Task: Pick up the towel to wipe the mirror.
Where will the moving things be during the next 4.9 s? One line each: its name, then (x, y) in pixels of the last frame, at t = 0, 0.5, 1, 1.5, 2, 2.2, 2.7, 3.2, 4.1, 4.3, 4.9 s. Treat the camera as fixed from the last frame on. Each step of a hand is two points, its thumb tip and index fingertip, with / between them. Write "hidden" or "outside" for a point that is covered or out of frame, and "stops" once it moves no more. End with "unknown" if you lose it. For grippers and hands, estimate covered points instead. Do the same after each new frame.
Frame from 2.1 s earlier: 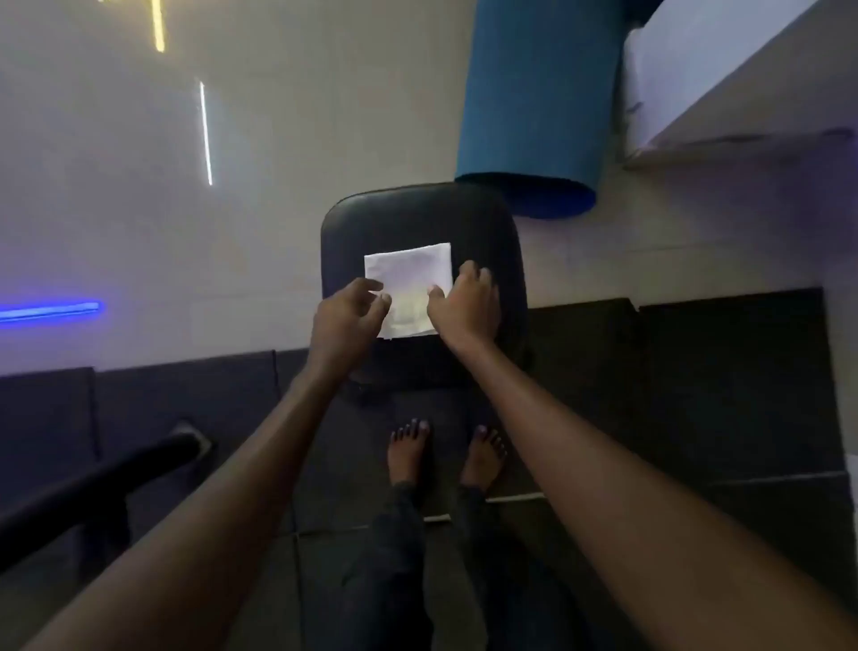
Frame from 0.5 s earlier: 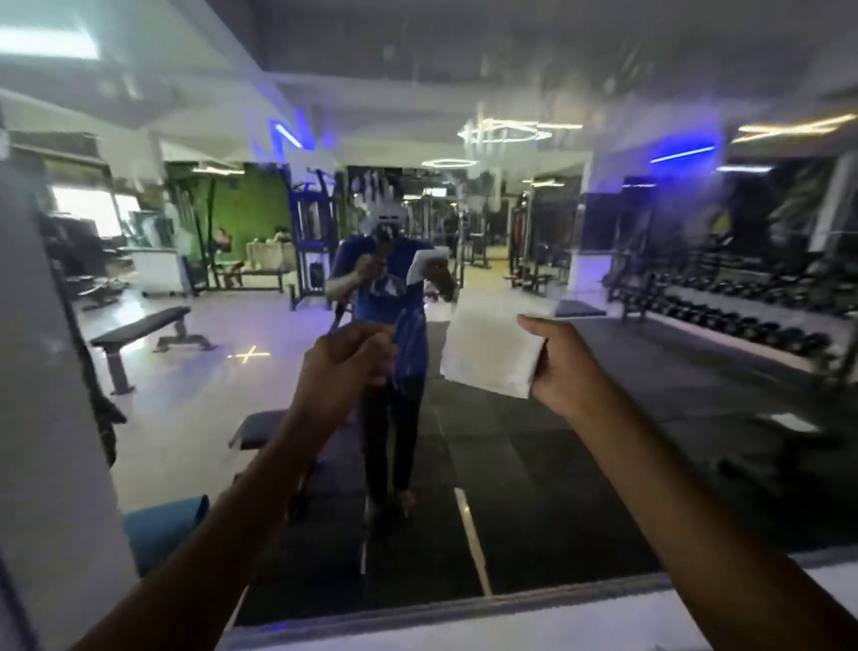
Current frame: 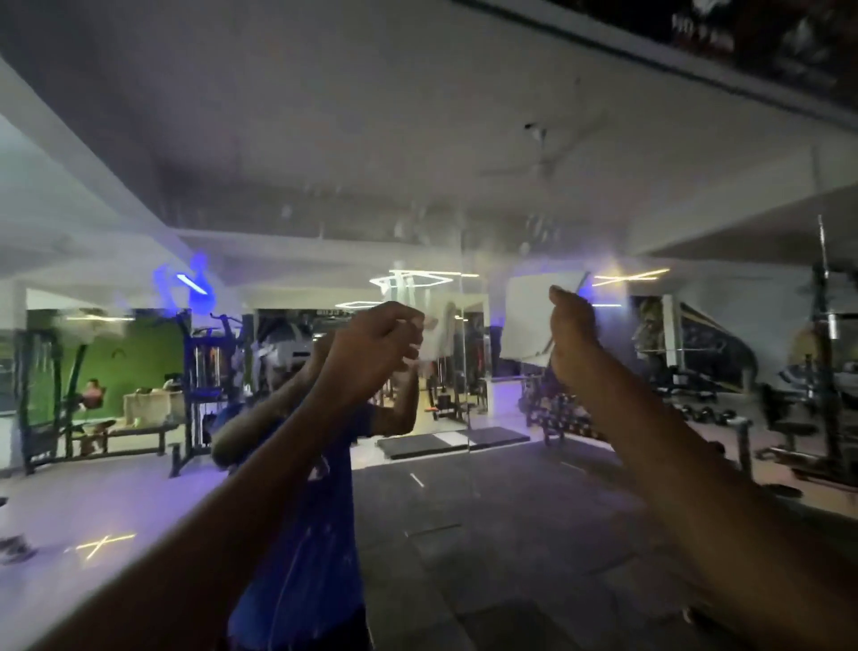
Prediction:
folded white towel: (540, 317) (496, 281) (513, 245) (587, 249) (516, 274) (551, 245) (567, 238) (514, 303) (584, 273) (517, 331) (520, 265)
left hand: (411, 323)/(423, 321) (437, 258)/(426, 242) (451, 230)/(434, 205) (435, 259)/(418, 223) (449, 251)/(432, 218) (443, 248)/(427, 212) (439, 252)/(422, 216) (454, 273)/(442, 237) (446, 293)/(433, 255) (445, 295)/(434, 256) (438, 298)/(433, 258)
right hand: (548, 292)/(537, 299) (463, 291)/(484, 263) (502, 259)/(504, 222) (561, 247)/(579, 228) (487, 293)/(491, 258) (532, 249)/(550, 218) (546, 237)/(568, 215) (486, 311)/(491, 269) (557, 272)/(581, 246) (495, 338)/(493, 298) (493, 272)/(505, 232)

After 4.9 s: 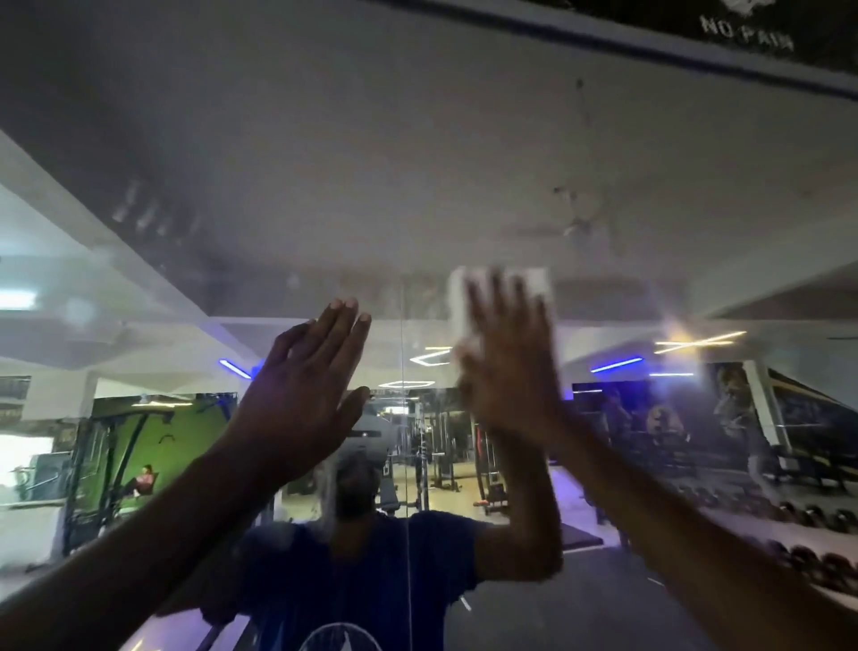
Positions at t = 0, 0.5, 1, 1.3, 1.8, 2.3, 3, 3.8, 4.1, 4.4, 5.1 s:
folded white towel: (504, 323) (515, 278) (563, 201) (545, 137) (544, 135) (509, 286) (470, 245) (439, 339) (461, 337) (458, 427) (583, 338)
left hand: (361, 384)/(357, 319) (360, 303)/(337, 245) (344, 239)/(330, 224) (357, 174)/(333, 135) (358, 178)/(332, 138) (395, 247)/(374, 203) (358, 294)/(353, 251) (331, 334)/(330, 275) (333, 349)/(328, 286) (337, 352)/(325, 292) (380, 397)/(371, 334)
right hand: (458, 338)/(475, 272) (487, 300)/(487, 241) (522, 189)/(546, 161) (509, 126)/(521, 98) (508, 128)/(524, 98) (468, 303)/(479, 244) (437, 266)/(432, 210) (387, 345)/(417, 292) (411, 327)/(429, 278) (405, 408)/(423, 342) (562, 357)/(560, 297)

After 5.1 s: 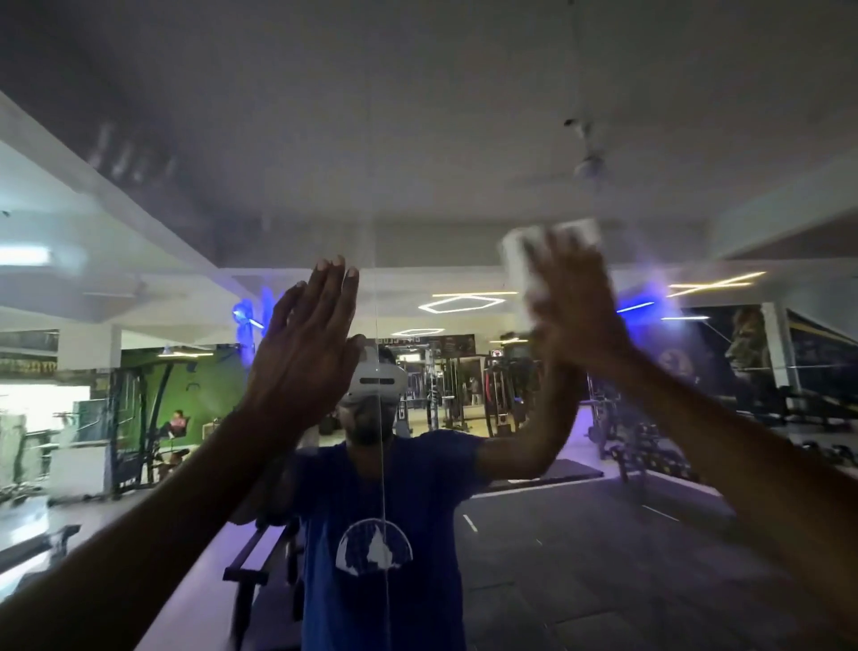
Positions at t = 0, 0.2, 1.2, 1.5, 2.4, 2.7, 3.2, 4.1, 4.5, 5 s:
folded white towel: (555, 275) (531, 286) (471, 502) (495, 309) (477, 521) (597, 433) (567, 454) (571, 409) (645, 417) (636, 457)
left hand: (355, 332)/(346, 274) (356, 336)/(346, 277) (355, 390)/(337, 330) (323, 409)/(324, 348) (358, 450)/(344, 389) (375, 460)/(353, 399) (387, 480)/(381, 420) (342, 534)/(344, 464) (379, 516)/(365, 446) (385, 545)/(370, 477)
right hand: (534, 294)/(535, 235) (484, 299)/(510, 242) (426, 533)/(430, 458) (450, 322)/(469, 267) (443, 559)/(430, 488) (560, 424)/(598, 382) (522, 460)/(560, 411) (528, 404)/(562, 354) (612, 411)/(640, 373) (584, 457)/(623, 416)

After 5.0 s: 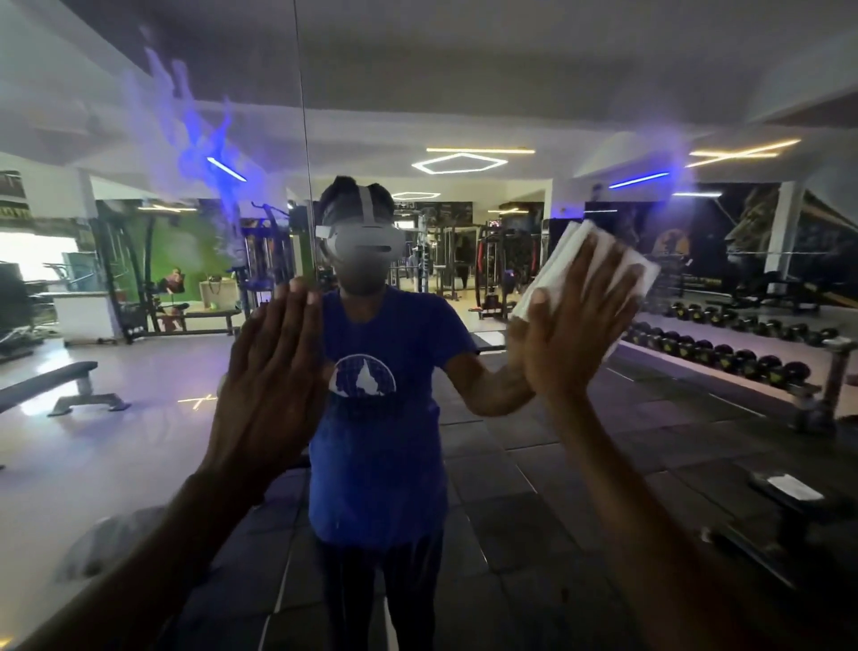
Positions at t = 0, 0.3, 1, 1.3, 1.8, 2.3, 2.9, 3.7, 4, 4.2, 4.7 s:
folded white towel: (586, 290) (465, 413) (466, 391) (405, 270) (382, 325) (534, 366) (426, 446) (422, 194) (435, 113) (415, 48) (357, 13)
left hand: (323, 357)/(304, 292) (313, 380)/(294, 319) (306, 412)/(292, 354) (277, 385)/(258, 326) (279, 396)/(254, 340) (300, 417)/(275, 360) (319, 438)/(300, 378) (268, 327)/(241, 263) (234, 161)/(200, 77) (234, 105)/(187, 13) outside
right hand: (533, 288)/(583, 250) (426, 440)/(426, 384) (403, 411)/(432, 352) (358, 291)/(367, 232) (333, 338)/(343, 279) (497, 356)/(534, 311) (387, 479)/(393, 418) (352, 210)/(380, 138) (387, 136)/(387, 50) (341, 62)/outside (296, 48)/outside

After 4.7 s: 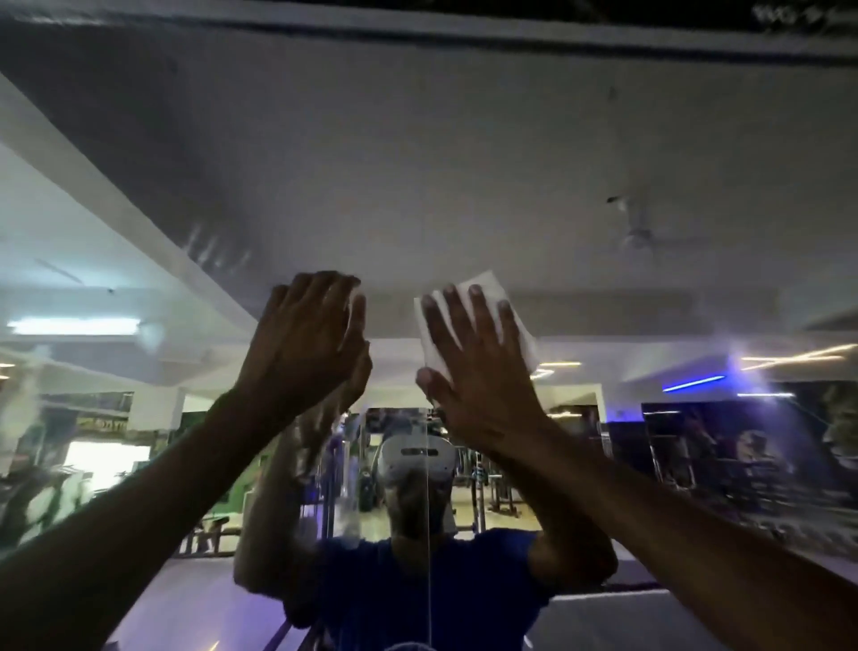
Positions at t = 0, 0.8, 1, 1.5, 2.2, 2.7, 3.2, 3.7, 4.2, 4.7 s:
folded white towel: (473, 333) (517, 189) (513, 189) (458, 164) (513, 290) (550, 330) (478, 292) (597, 343) (617, 379) (680, 514)
left hand: (356, 318)/(348, 298) (361, 238)/(348, 206) (380, 204)/(359, 170) (368, 223)/(351, 183) (394, 266)/(369, 228) (388, 320)/(375, 278) (349, 342)/(339, 295) (349, 420)/(346, 359) (349, 460)/(343, 394) (372, 574)/(360, 491)
right hand: (426, 358)/(429, 295) (463, 207)/(478, 166) (492, 194)/(489, 159) (418, 166)/(430, 136) (473, 306)/(487, 250) (507, 343)/(523, 285) (431, 303)/(445, 253) (558, 344)/(578, 299) (568, 363)/(605, 320) (618, 494)/(666, 449)

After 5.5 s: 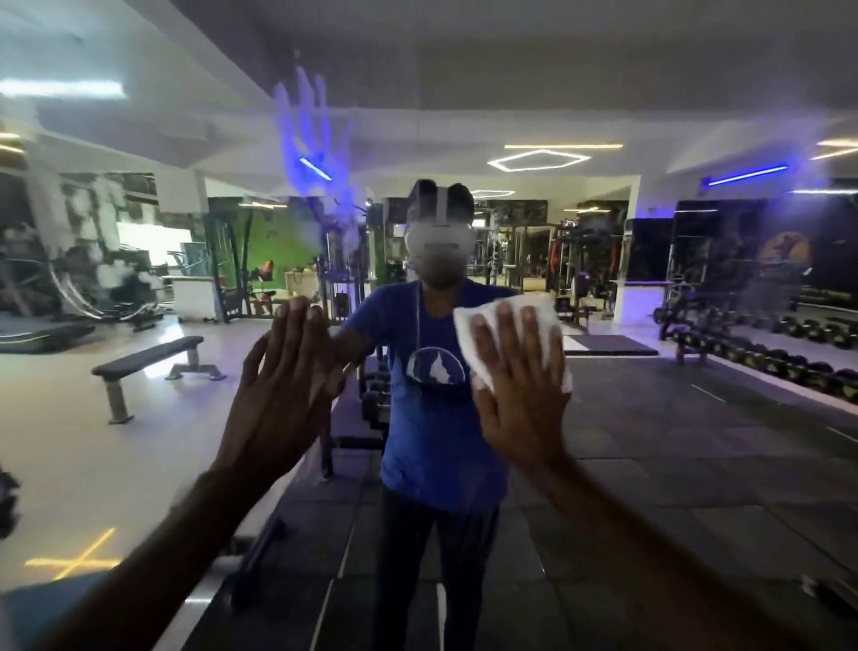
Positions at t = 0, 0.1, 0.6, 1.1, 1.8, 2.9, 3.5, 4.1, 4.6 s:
folded white towel: (512, 349) (540, 326) (356, 310) (364, 309) (223, 284) (318, 120) (256, 112) outside outside
left hand: (328, 370)/(306, 312) (289, 377)/(268, 315) (103, 382)/(95, 325) (127, 351)/(95, 295) (96, 182)/(70, 113) (91, 143)/(61, 63) (97, 153)/(81, 80) (106, 145)/(97, 77) (49, 113)/(15, 32)
right hand: (483, 368)/(490, 311) (498, 339)/(523, 286) (311, 323)/(339, 268) (323, 311)/(356, 262) (205, 309)/(177, 244) (271, 110)/(332, 48) (232, 132)/(218, 49) outside outside

